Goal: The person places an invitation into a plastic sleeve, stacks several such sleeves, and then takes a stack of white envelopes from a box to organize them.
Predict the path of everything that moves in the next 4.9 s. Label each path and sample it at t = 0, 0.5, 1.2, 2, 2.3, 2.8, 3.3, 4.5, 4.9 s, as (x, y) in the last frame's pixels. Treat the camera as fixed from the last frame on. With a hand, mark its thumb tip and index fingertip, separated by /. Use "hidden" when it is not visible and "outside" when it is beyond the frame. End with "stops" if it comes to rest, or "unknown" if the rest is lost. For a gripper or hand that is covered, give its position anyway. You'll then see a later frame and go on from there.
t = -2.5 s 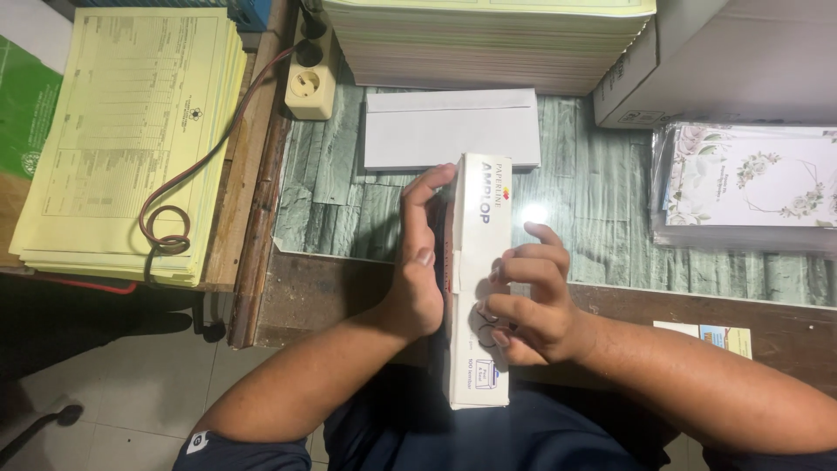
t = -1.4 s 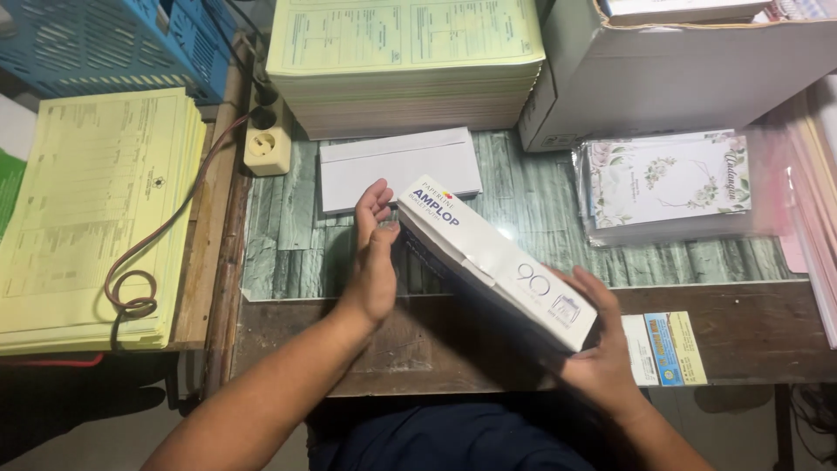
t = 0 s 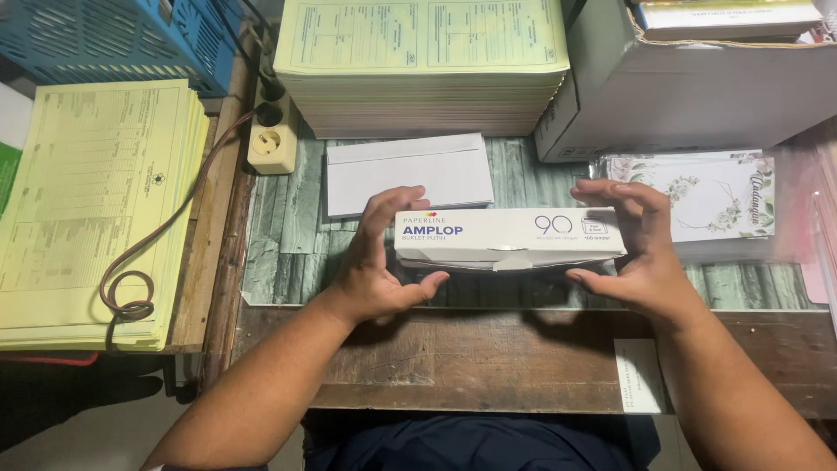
white and blue envelope box: (507, 239) (512, 241) (554, 245) (632, 189) (628, 192) (616, 212) (498, 282) (230, 231) (231, 238)
left hand: (445, 275)/(415, 199) (411, 268)/(408, 195) (348, 197)/(348, 173) (374, 219)/(322, 149) (386, 219)/(334, 146) (387, 217)/(338, 147) (403, 340)/(371, 254) (249, 292)/(136, 318) (416, 332)/(406, 308)
right hand: (563, 278)/(608, 192) (583, 281)/(595, 190) (615, 264)/(623, 207) (650, 246)/(751, 224) (646, 248)/(738, 221) (645, 266)/(702, 228) (552, 303)/(556, 248) (481, 207)/(482, 154) (479, 213)/(473, 166)

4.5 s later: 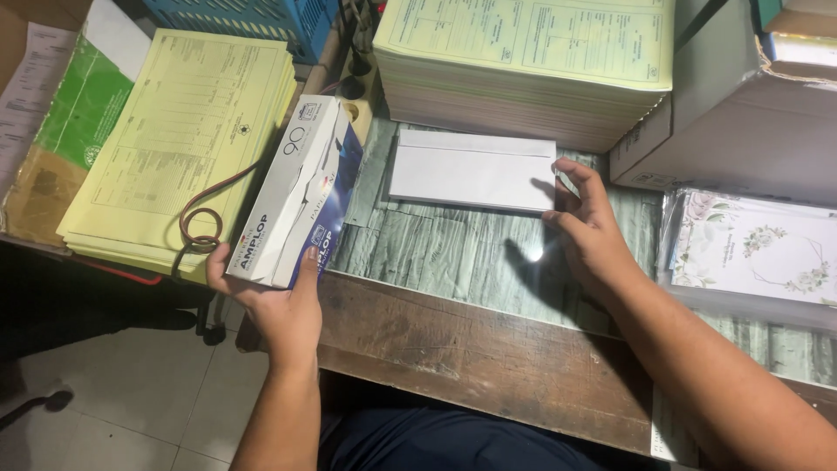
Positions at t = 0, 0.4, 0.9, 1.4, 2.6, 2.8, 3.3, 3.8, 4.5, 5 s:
stack of white envelopes: (473, 171) (473, 171) (473, 163) (484, 165) (490, 191) (491, 201) (511, 202) (494, 277) stops
single white envelope: hidden hidden hidden hidden (503, 136) (503, 136) (503, 136) (503, 136) (490, 177) (493, 180)
left hand: (309, 250)/(212, 250) (458, 323)/(454, 297) (477, 224)/(455, 208) (460, 180)/(404, 139) (425, 185)/(410, 134) (429, 196)/(424, 150) (357, 143)/(392, 148) (435, 183)/(404, 146) (438, 206)/(418, 161) (440, 220)/(410, 181)
right hand: (545, 215)/(558, 162) (539, 222)/(545, 173) (546, 215)/(557, 177) (551, 208)/(569, 157) (569, 218)/(560, 181) (566, 230)/(555, 197) (575, 215)/(578, 184) (560, 249)/(540, 221) stops

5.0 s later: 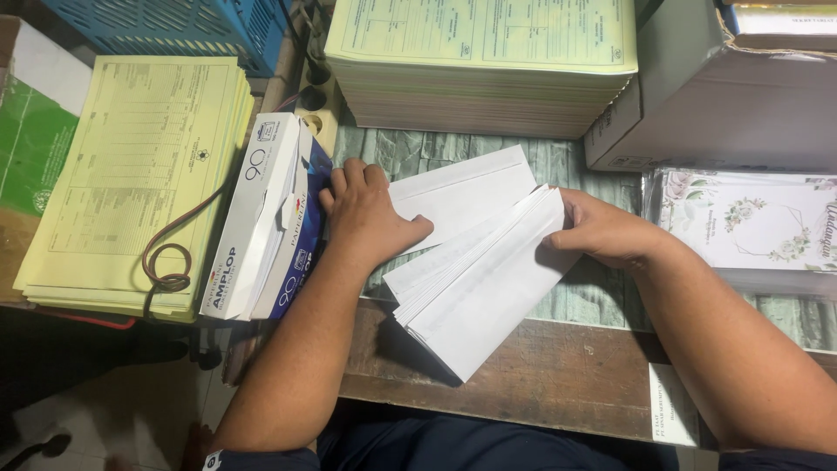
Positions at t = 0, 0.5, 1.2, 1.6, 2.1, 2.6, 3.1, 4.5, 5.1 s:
stack of white envelopes: (481, 280) (481, 280) (489, 245) (505, 186) (497, 183) (496, 187) (504, 186) (485, 190) (632, 206)
single white envelope: (458, 196) (459, 193) (470, 165) (496, 136) (494, 146) hidden hidden hidden hidden
left hand: (418, 225)/(384, 188) (419, 224)/(384, 193) (425, 214)/(415, 188) (433, 203)/(422, 166) (440, 211)/(414, 157) (435, 195)/(408, 158) (437, 199)/(414, 162) (436, 206)/(411, 164) (477, 250)/(475, 214)
right hand: (548, 245)/(520, 216) (547, 244)/(519, 214) (558, 219)/(542, 182) (564, 192)/(579, 158) (570, 185)/(590, 144) (603, 151)/(594, 153) (619, 145)/(614, 146) (574, 202)/(584, 164) (753, 215)/(771, 159)

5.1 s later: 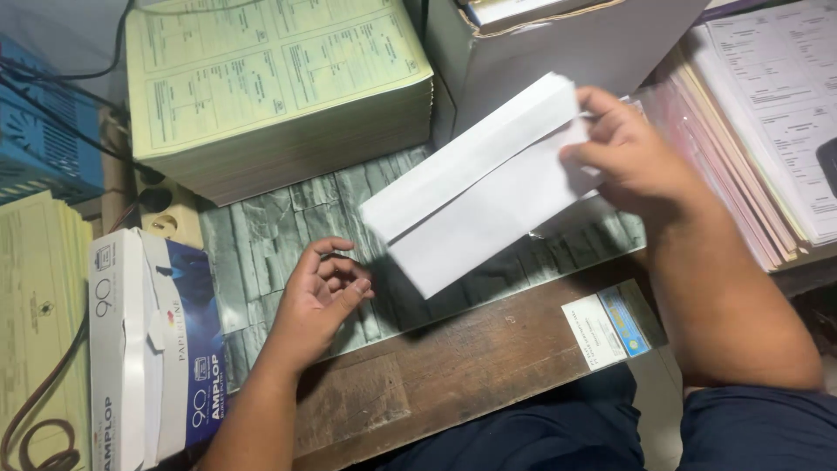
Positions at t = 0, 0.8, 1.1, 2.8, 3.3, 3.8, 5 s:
stack of white envelopes: (481, 183) (580, 139) (591, 146) stops
stack of white printed forms with colored sheets: (782, 98) (782, 98) (782, 98) (782, 98) (782, 98) (782, 98) (804, 84)
left hand: (363, 281)/(350, 248) (372, 281)/(375, 260) (372, 281)/(375, 260) (369, 287)/(374, 271) stops
right hand: (562, 158)/(555, 108) (642, 118)/(639, 98) (670, 111)/(682, 82) outside unknown

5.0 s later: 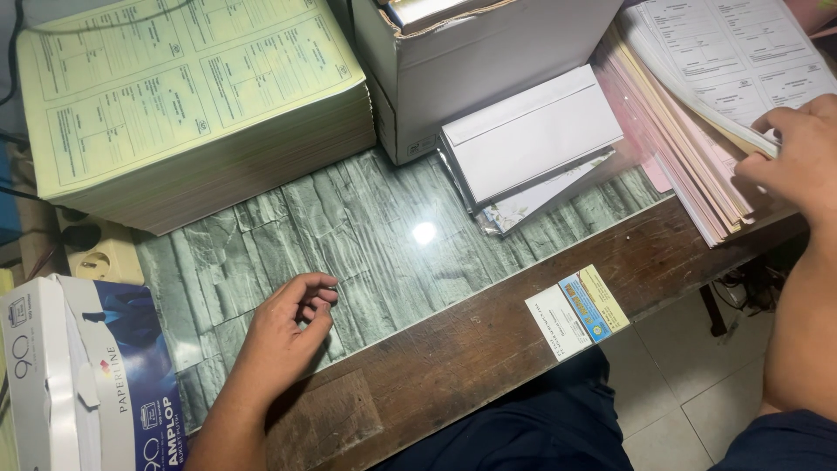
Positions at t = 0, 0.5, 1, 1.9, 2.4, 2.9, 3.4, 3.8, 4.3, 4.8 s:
stack of white printed forms with colored sheets: (732, 65) (742, 65) (660, 133) (342, 398) (282, 317) (245, 269) (271, 266) (324, 309) (328, 393) (344, 361)
left hand: (324, 311)/(337, 290) (327, 308)/(342, 285) (435, 367)/(445, 348) (314, 389)/(291, 349) (257, 379)/(212, 334) (218, 321)/(140, 299) (271, 381)/(242, 337) (270, 393)/(233, 362) (242, 422)/(209, 469) (233, 432)/(188, 415)
right hand: (751, 161)/(761, 132) (759, 207)/(796, 169) unknown

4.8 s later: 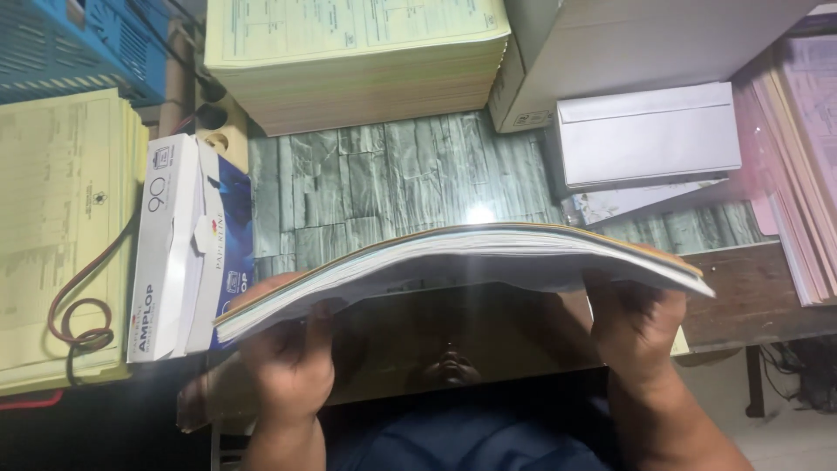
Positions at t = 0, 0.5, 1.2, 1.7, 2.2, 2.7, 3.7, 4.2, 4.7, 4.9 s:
stack of white printed forms with colored sheets: (464, 259) (470, 256) (446, 290) (442, 286) (445, 287) (463, 286) (440, 294) stops
left hand: (321, 308)/(287, 281) (335, 305)/(283, 271) (343, 305)/(335, 259) (347, 334)/(348, 286) (358, 346)/(353, 282) (352, 348)/(354, 279) (345, 298)/(343, 245) (343, 297)/(328, 242) (344, 306)/(324, 254) (343, 297)/(342, 260)
right hand: (592, 275)/(627, 251) (578, 278)/(612, 236) (543, 286)/(536, 233) (549, 336)/(536, 267) (538, 326)/(527, 251) (549, 293)/(555, 237) (530, 282)/(507, 223) (522, 293)/(503, 230) (521, 296)/(497, 242) (526, 283)/(513, 221)

